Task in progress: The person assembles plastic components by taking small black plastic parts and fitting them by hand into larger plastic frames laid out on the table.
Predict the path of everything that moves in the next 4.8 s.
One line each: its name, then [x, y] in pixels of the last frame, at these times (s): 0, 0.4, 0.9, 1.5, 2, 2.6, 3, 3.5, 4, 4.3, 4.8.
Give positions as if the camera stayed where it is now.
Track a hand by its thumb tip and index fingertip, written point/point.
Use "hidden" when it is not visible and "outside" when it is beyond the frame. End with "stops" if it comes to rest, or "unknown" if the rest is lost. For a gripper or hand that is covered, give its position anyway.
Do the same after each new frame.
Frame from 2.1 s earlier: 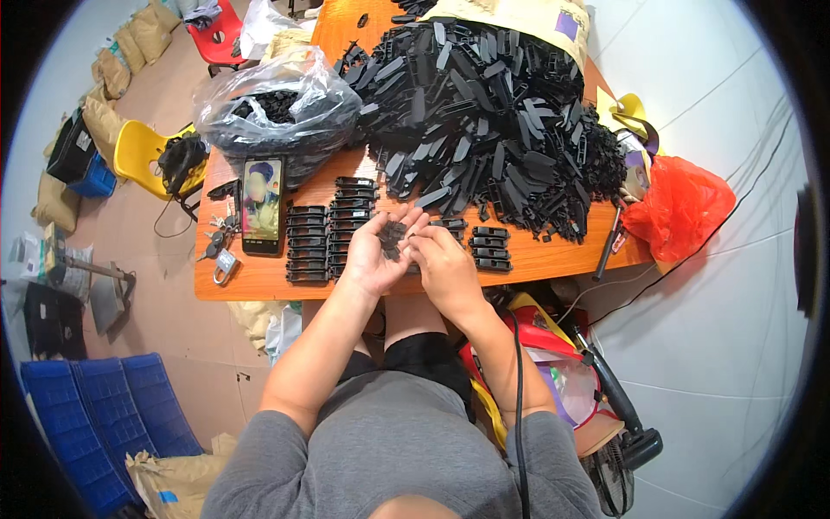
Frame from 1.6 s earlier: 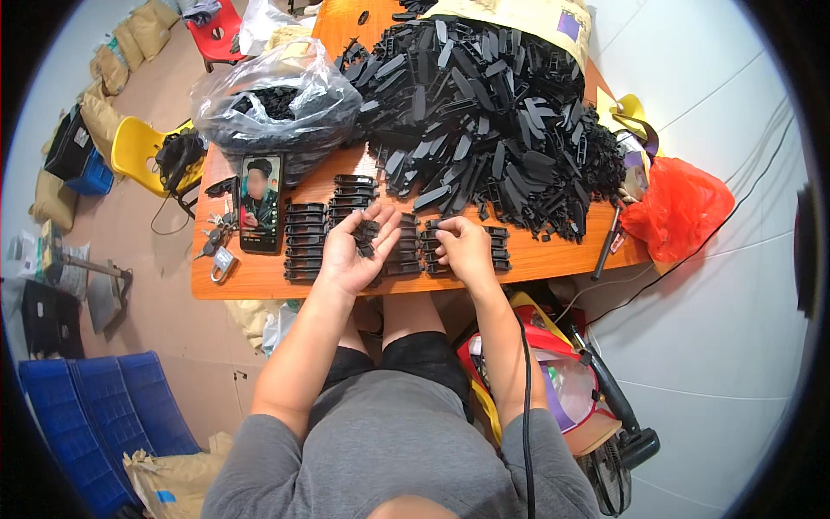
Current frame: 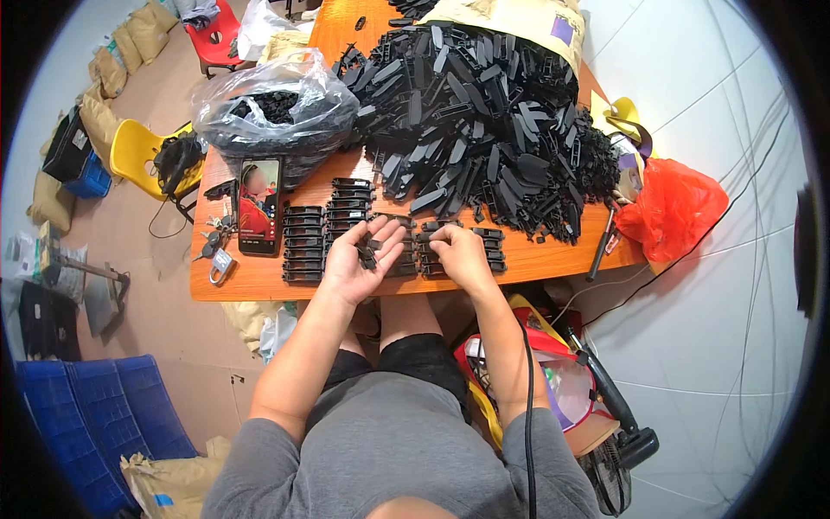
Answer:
first handful of small black plastic parts: [368, 252] [369, 254] [372, 253] [385, 259] [388, 264] [364, 261] [374, 264] [373, 263] [384, 266] [382, 264] [370, 259]
left hand: [362, 223]/[386, 218] [364, 224]/[386, 219] [365, 224]/[390, 219] [380, 223]/[402, 220] [385, 224]/[410, 224] [361, 226]/[383, 221] [370, 227]/[394, 222] [371, 226]/[397, 221] [377, 225]/[409, 224] [374, 221]/[407, 221] [362, 222]/[390, 219]
right hand: [433, 242]/[433, 238] [432, 244]/[432, 244] [433, 244]/[435, 240] [397, 254]/[398, 243] [428, 241]/[428, 230] [439, 250]/[439, 248] [436, 256]/[438, 251] [429, 249]/[432, 241] [404, 248]/[402, 239] [413, 249]/[411, 239] [437, 261]/[436, 257]

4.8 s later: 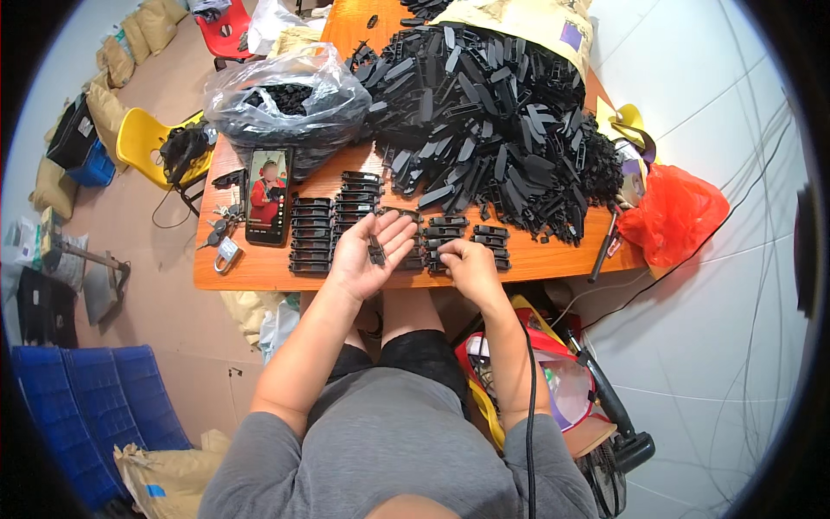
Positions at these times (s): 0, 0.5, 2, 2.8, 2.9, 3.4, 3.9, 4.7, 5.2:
first handful of small black plastic parts: [376, 252] [371, 255] [334, 257] [340, 246] [343, 244] [350, 248] [356, 240] [340, 242] [331, 244]
left hand: [369, 215]/[397, 213] [365, 218]/[391, 215] [317, 226]/[331, 224] [317, 212]/[342, 203] [315, 209]/[347, 196] [319, 205]/[363, 193] [326, 205]/[358, 197] unknown
right hand: [442, 256]/[441, 252] [442, 262]/[443, 262] [390, 205]/[396, 206] [388, 203]/[391, 203] [377, 214]/[377, 209] [352, 258]/[356, 239] [372, 241]/[377, 235] [405, 228]/[408, 226] [393, 222]/[400, 217]

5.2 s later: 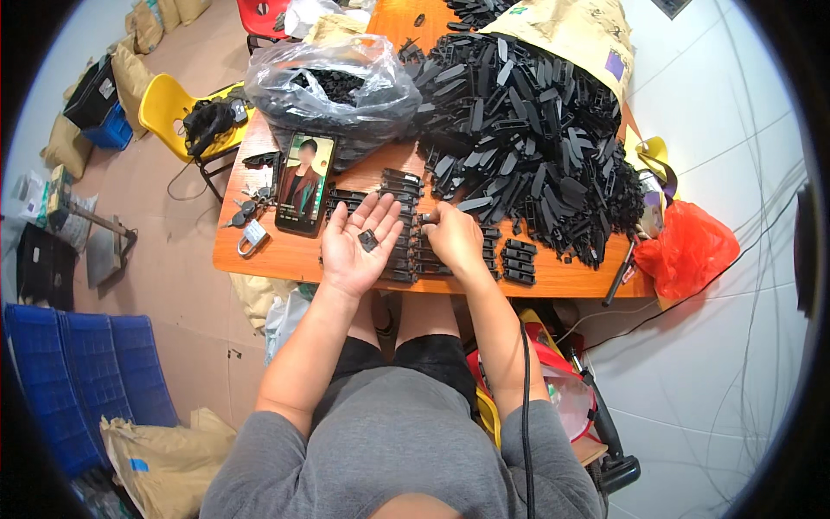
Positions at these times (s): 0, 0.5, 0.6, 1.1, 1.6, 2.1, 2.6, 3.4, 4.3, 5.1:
second handful of small black plastic parts: hidden hidden hidden hidden hidden hidden hidden hidden [308, 68] [390, 243]
left hand: [343, 205]/[373, 198] [353, 202]/[397, 194] [356, 206]/[399, 198] [335, 211]/[355, 208] [344, 210]/[370, 206] [353, 210]/[393, 205] [333, 211]/[364, 203] [355, 98]/[353, 89] [298, 48]/[314, 53] [378, 207]/[417, 204]
right hand: [430, 226]/[436, 221] [379, 249]/[392, 243] [385, 249]/[397, 245] [429, 241]/[429, 239] [427, 240]/[431, 237] [399, 246]/[397, 242] [427, 252]/[428, 250] [456, 249]/[461, 247] [450, 245]/[452, 245] [404, 259]/[405, 244]

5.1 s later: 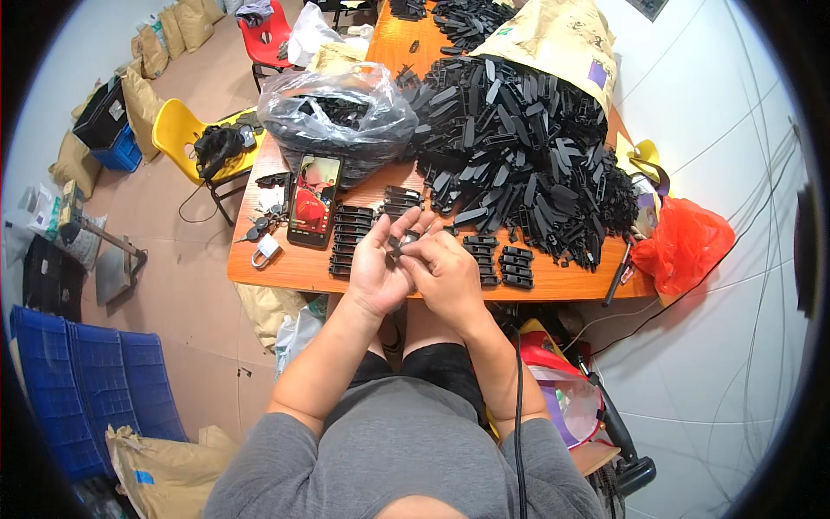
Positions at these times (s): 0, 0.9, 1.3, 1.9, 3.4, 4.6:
second handful of small black plastic parts: [396, 249] [394, 239] [394, 237] [372, 240] [373, 244] [340, 234]
left hand: [384, 217]/[419, 213] [369, 216]/[394, 207] [369, 214]/[396, 205] [352, 218]/[369, 208] [353, 221]/[374, 211] [316, 212]/[339, 199]
right hand: [408, 261]/[409, 247] [403, 269]/[408, 258] [401, 274]/[402, 262] [430, 251]/[431, 251] [392, 237]/[394, 229] [374, 188]/[374, 186]

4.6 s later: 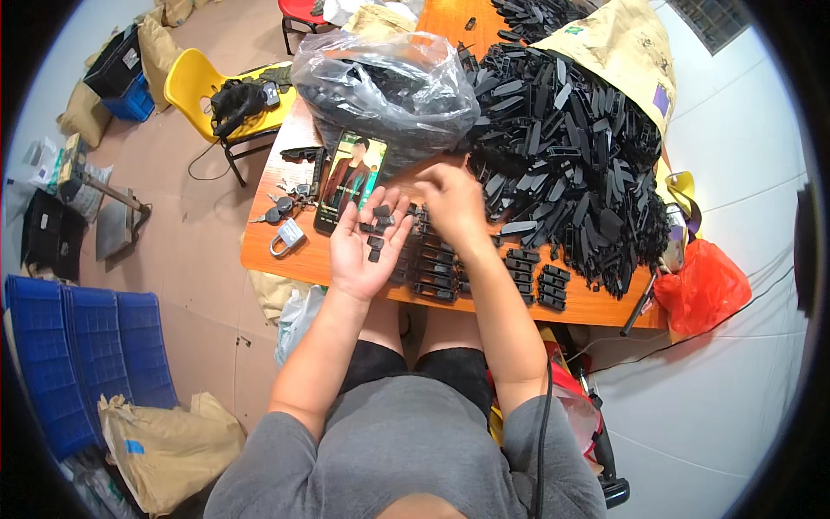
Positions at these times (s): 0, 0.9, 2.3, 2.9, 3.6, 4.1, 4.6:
second handful of small black plastic parts: [376, 231] [369, 242] [361, 243] [380, 250] [364, 252] [368, 251] [371, 251]
right hand: [422, 184]/[421, 181] [440, 193]/[439, 192] [432, 199]/[435, 197] [392, 240]/[392, 230] [419, 229]/[416, 225] [433, 209]/[433, 210] [385, 257]/[387, 249]

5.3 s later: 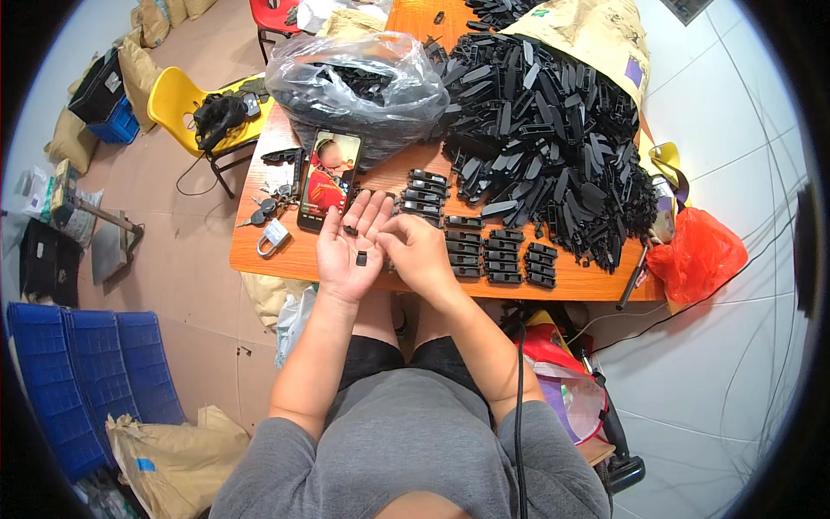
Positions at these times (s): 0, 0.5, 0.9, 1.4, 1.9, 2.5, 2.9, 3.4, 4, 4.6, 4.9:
second handful of small black plastic parts: [358, 248] [321, 246] [328, 249] [333, 254] [338, 258] hidden hidden hidden hidden hidden hidden
oblong black plastic frame: hidden [416, 206] [416, 206] [416, 206] [416, 206] [412, 215] [369, 258] [315, 257] [415, 214] [415, 206] [419, 208]
left hand: [332, 207]/[364, 194] [294, 210]/[316, 193] [306, 213]/[327, 198] [309, 218]/[331, 204] [317, 221]/[340, 209] [394, 274]/[409, 285] [360, 238]/[380, 247] [306, 246]/[326, 260] [313, 254]/[327, 252] [403, 277]/[419, 279] [387, 267]/[392, 280]
right hand: [385, 235]/[391, 229] [439, 207]/[440, 204] [425, 220]/[424, 218] [423, 219]/[422, 218] [421, 221]/[423, 214] [420, 224]/[425, 217] [387, 261]/[387, 248] [326, 263]/[323, 253] [423, 218]/[423, 215] [434, 216]/[433, 211] [416, 260]/[415, 250]

